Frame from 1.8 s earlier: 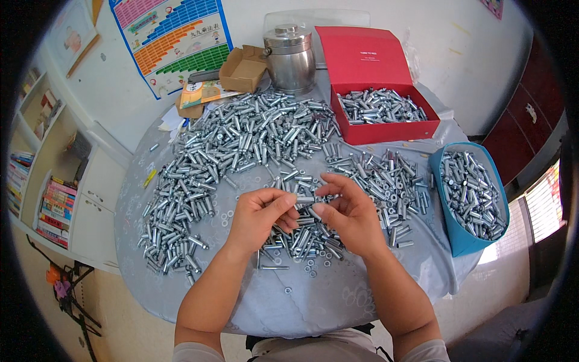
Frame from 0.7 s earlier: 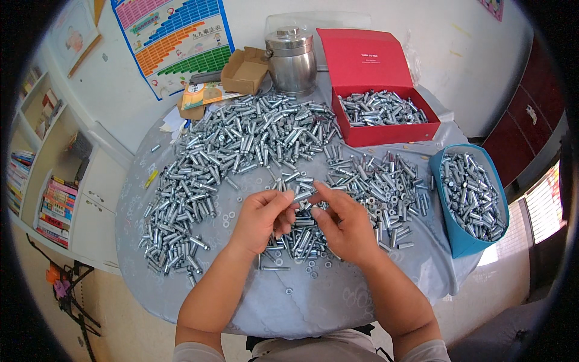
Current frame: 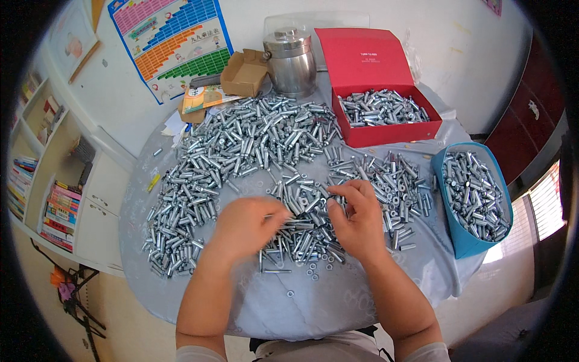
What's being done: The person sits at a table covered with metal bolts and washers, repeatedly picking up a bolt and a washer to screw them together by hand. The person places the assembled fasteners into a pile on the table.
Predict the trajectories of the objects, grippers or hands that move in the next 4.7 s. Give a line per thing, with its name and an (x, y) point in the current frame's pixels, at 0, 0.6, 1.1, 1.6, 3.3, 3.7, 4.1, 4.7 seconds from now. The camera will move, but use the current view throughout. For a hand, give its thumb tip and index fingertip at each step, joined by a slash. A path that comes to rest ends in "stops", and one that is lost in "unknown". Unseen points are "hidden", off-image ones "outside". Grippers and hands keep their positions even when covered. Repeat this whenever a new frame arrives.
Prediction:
silver sleeve anchor bolt: hidden (266, 174) (312, 207) (309, 207) (308, 202) (304, 196) (311, 204) hidden
left hand: (282, 211)/(279, 210) (264, 178)/(264, 171) (298, 211)/(301, 201) (295, 206)/(300, 203) (292, 200)/(297, 201) (288, 195)/(293, 195) (298, 203)/(299, 201) (269, 176)/(264, 174)
right hand: (334, 204)/(335, 193) (331, 200)/(330, 195) (326, 199)/(324, 217) (319, 212)/(319, 198) (322, 209)/(321, 198) (323, 210)/(320, 190) (320, 213)/(320, 196) (330, 203)/(332, 194)

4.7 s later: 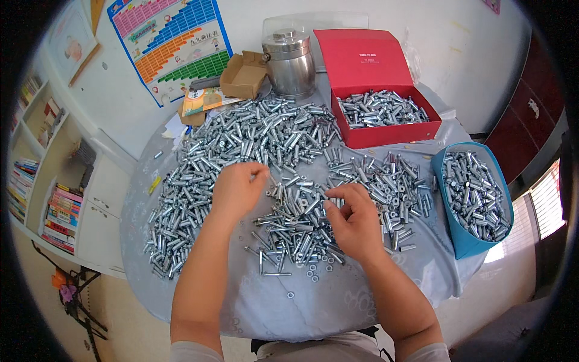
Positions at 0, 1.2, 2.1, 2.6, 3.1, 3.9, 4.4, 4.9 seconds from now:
silver sleeve anchor bolt: (271, 177) (303, 210) (296, 230) (295, 228) (294, 228) (287, 224) (297, 226) hidden
left hand: (270, 179)/(265, 177) (295, 214)/(298, 203) (283, 229)/(292, 227) (281, 227)/(291, 227) (281, 226)/(290, 224) (273, 220)/(280, 224) (283, 226)/(284, 224) (260, 215)/(263, 208)
right hand: (330, 205)/(332, 196) (319, 207)/(320, 210) (307, 229)/(306, 221) (309, 228)/(308, 222) (308, 227)/(308, 219) (314, 223)/(309, 208) (306, 230)/(302, 218) (328, 209)/(328, 199)

